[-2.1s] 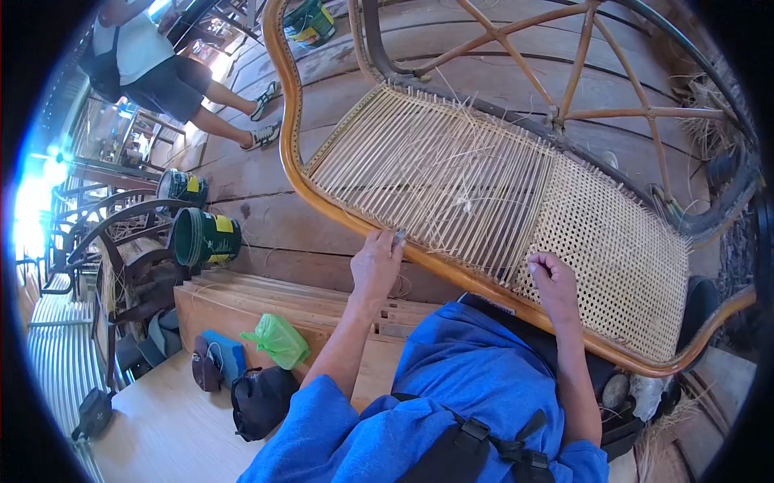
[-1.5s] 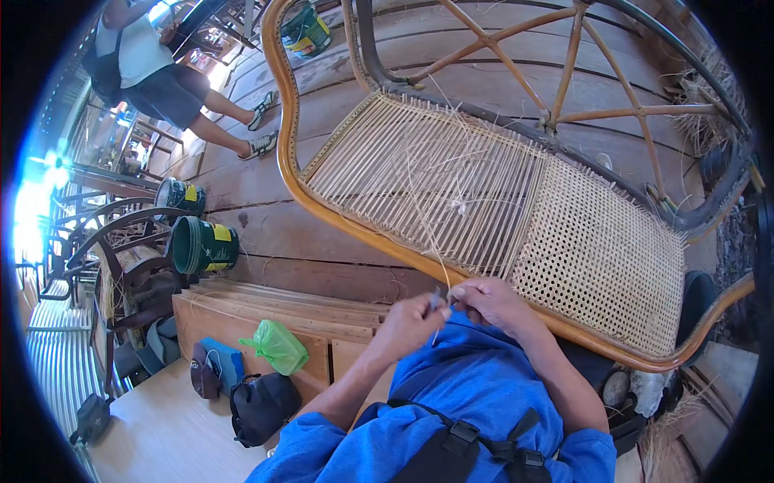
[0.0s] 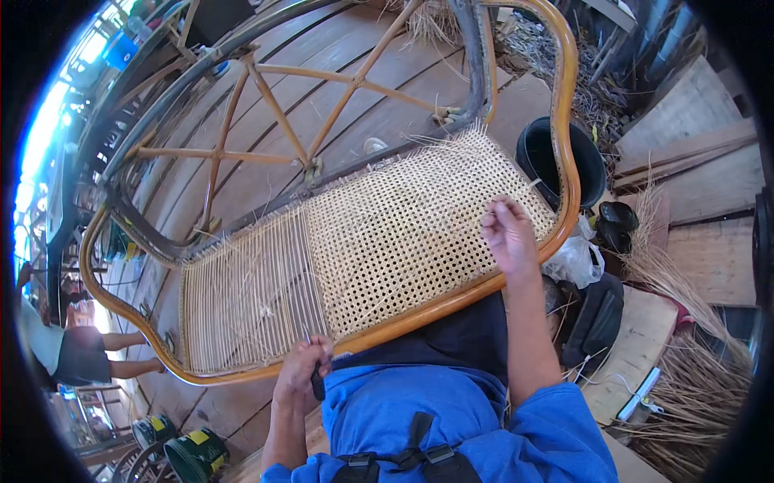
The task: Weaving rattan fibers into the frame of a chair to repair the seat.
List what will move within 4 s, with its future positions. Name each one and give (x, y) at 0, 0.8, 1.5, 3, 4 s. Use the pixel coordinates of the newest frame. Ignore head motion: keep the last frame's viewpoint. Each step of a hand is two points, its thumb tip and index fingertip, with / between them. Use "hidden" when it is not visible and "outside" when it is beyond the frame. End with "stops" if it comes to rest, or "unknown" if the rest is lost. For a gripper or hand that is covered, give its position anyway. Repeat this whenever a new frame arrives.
small knife with black wrapped handle: (319, 377) (392, 161) (348, 182) hidden (428, 232)
thin rattan strand: hidden hidden (572, 249) (568, 344) (543, 253)
left hand: (327, 347)/(329, 350) (384, 157)/(378, 160) (371, 161)/(369, 165) (437, 340)/(432, 345) (432, 241)/(416, 241)
right hand: (500, 203)/(499, 200) (534, 189)/(535, 187) (566, 240)/(561, 235) (555, 346)/(547, 349) (555, 248)/(551, 246)

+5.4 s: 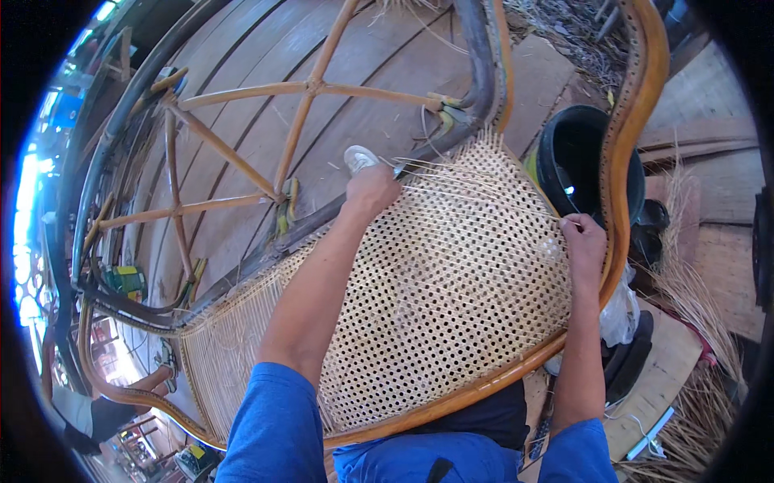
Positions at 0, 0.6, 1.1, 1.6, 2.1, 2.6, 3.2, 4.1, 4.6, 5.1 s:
small knife with black wrapped handle: (395, 171) (400, 175) (391, 175) (401, 176) (395, 191) (506, 226) (487, 178) (459, 417) (440, 417) (477, 406)
thin rattan strand: (559, 219) (564, 225) (566, 230) (570, 231) (590, 226) hidden hidden (513, 416) (542, 416) (538, 392)
left hand: (390, 185)/(383, 183) (388, 187)/(385, 184) (381, 190)/(376, 184) (388, 189)/(382, 184) (397, 208)/(389, 208) (507, 236)/(483, 239) (531, 200)/(523, 200) (494, 419)/(494, 409) (463, 415)/(457, 414) (443, 433)/(439, 433)
right hand: (565, 221)/(564, 219) (569, 227)/(569, 228) (571, 231)/(570, 231) (575, 233)/(574, 233) (625, 239)/(618, 232) (680, 250)/(677, 228) (564, 224)/(565, 231) (536, 431)/(541, 427) (625, 414)/(620, 405) (630, 326)/(623, 314)

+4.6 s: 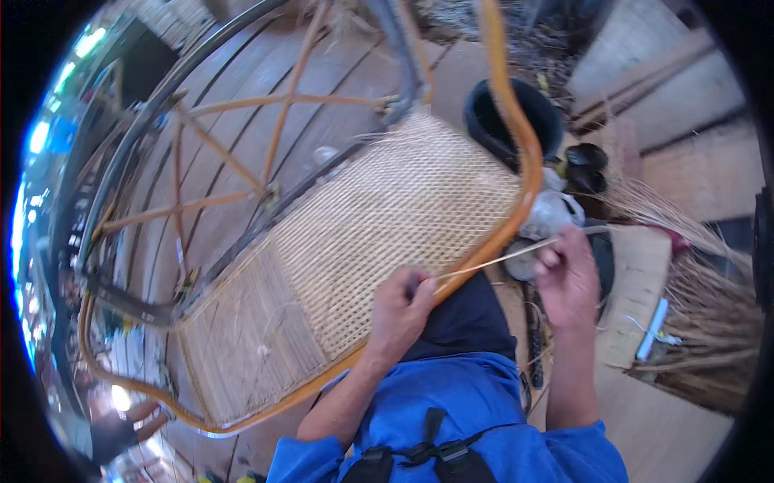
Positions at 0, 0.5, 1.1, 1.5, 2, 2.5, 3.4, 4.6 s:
small knife with black wrapped handle: (411, 290) (436, 262) (468, 225) (194, 266) (466, 315) (496, 312) (559, 301) (424, 129)
thin rattan strand: (496, 260) (497, 268) (484, 322) (238, 284) (463, 351) (460, 352) (494, 362) hidden
dark metal scissors: hidden (557, 369) (557, 369) (557, 369) (557, 369) (561, 357) (567, 337) hidden
left hand: (430, 283)/(425, 285) (427, 339)/(424, 343) (485, 226)/(486, 232) (180, 215)/(183, 183) (485, 324)/(481, 327) (513, 325)/(507, 325) (550, 309)/(544, 303) (458, 138)/(455, 141)
right hand: (575, 240)/(564, 231) (555, 193)/(547, 188) (487, 243)/(481, 241) (577, 306)/(573, 302) (512, 381)/(524, 371) (517, 364)/(517, 353) (543, 334)/(545, 326) (485, 160)/(490, 169)

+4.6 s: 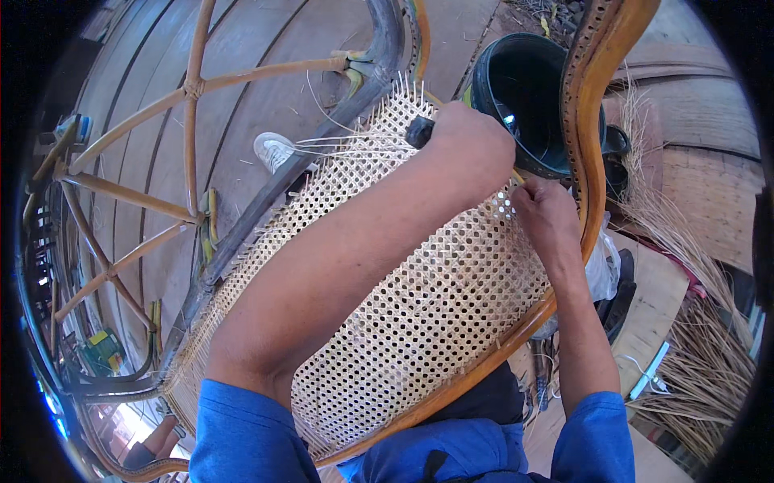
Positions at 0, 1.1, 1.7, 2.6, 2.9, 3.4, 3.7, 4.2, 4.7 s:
small knife with black wrapped handle: (423, 133) (304, 104) (392, 135) (477, 151) (451, 135) (398, 196) (396, 194) (392, 195) (398, 193)
thin rattan strand: hidden hidden hidden (510, 196) hidden hidden hidden hidden (543, 231)
left hand: (486, 159)/(477, 159) (437, 146)/(389, 134) (460, 158)/(448, 158) (489, 165)/(480, 175) (464, 158)/(453, 170) (424, 146)/(426, 161) (401, 139)/(405, 154) (399, 142)/(406, 155) (406, 142)/(411, 157)
right hand: (519, 191)/(522, 199) (487, 153)/(486, 154) (513, 179)/(518, 182) (532, 213)/(536, 212) (536, 207)/(542, 208) (535, 205)/(538, 202) (537, 208)/(539, 205) (538, 206)/(539, 205) (539, 220)/(530, 210)

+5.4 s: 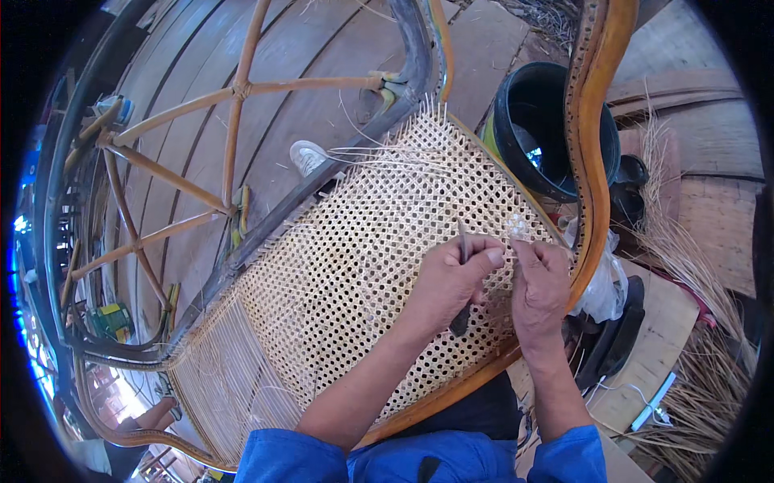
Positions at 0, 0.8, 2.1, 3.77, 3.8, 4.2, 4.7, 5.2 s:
small knife with black wrapped handle: (463, 284) (405, 171) (387, 119) (419, 197) (419, 197) (381, 185) (451, 139) (422, 153)
thin rattan strand: (508, 245) (530, 211) hidden hidden hidden (500, 159) hidden hidden
left hand: (499, 256)/(501, 250) (475, 181)/(460, 180) (467, 172)/(443, 159) (414, 202)/(400, 211) (414, 203)/(401, 212) (455, 192)/(439, 194) (485, 186)/(485, 186) (471, 190)/(474, 185)
right hand: (519, 262)/(518, 241) (538, 212)/(539, 217) (528, 188)/(538, 194) (497, 167)/(499, 163) (495, 167)/(496, 162) (510, 179)/(512, 175) (511, 202)/(521, 212) (511, 200)/(519, 206)

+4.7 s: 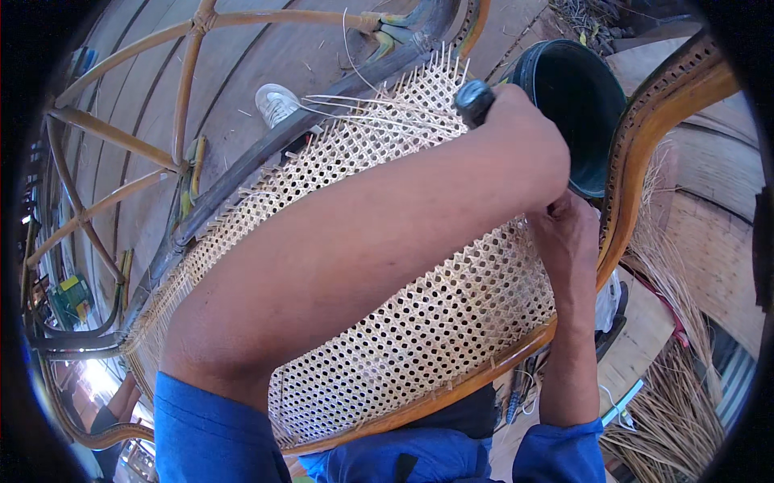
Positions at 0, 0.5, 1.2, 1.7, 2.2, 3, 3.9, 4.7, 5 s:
small knife with black wrapped handle: (476, 104) (431, 113) (433, 113) (328, 94) (394, 106) (418, 106) (452, 128) (420, 121) (352, 108)
thin rattan strand: hidden hidden hidden hidden (531, 158) (582, 247) hidden (496, 171) (460, 156)
left hand: (513, 173)/(509, 171) (489, 171)/(491, 164) (492, 173)/(496, 164) (440, 135)/(410, 119) (462, 167)/(464, 151) (486, 164)/(477, 160) (479, 136)/(454, 154) (421, 132)/(405, 141) (362, 120)/(358, 137)
right hand: (533, 194)/(539, 206) (531, 191)/(539, 199) (531, 191)/(536, 195) (532, 187)/(533, 179) (524, 184)/(531, 187) (515, 181)/(523, 189) (561, 208)/(566, 213) (560, 188)/(566, 192) (547, 185)/(553, 186)

